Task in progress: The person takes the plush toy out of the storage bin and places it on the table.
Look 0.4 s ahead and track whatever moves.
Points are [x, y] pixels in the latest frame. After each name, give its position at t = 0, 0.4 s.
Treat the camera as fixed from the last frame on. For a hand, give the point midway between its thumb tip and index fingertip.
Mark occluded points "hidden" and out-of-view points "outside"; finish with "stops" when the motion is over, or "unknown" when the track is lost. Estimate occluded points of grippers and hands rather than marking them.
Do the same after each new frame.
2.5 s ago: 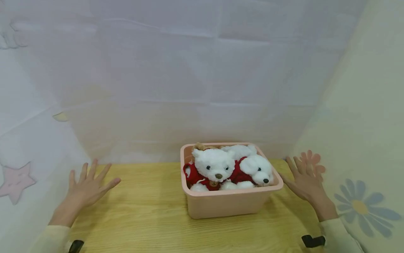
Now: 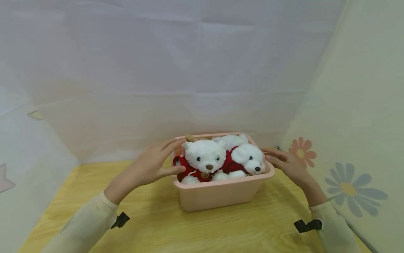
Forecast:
left hand: [189, 155] [199, 151]

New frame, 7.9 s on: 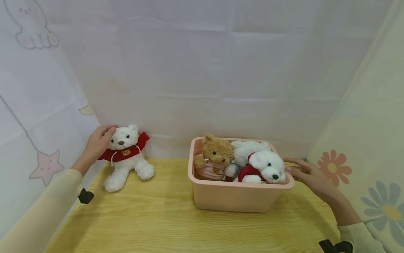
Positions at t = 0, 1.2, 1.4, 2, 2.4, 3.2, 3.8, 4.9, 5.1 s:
left hand: [118, 127] [174, 138] [184, 140] [206, 146] [218, 146] [222, 149] [222, 149] [219, 149] [218, 148]

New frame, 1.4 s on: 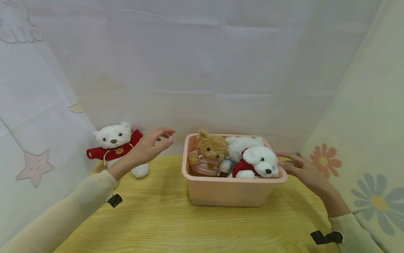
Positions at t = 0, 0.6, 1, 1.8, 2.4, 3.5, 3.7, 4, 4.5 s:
left hand: [177, 136] [200, 142] [212, 142] [216, 146] [216, 145] [213, 145] [212, 145] [211, 144] [212, 139]

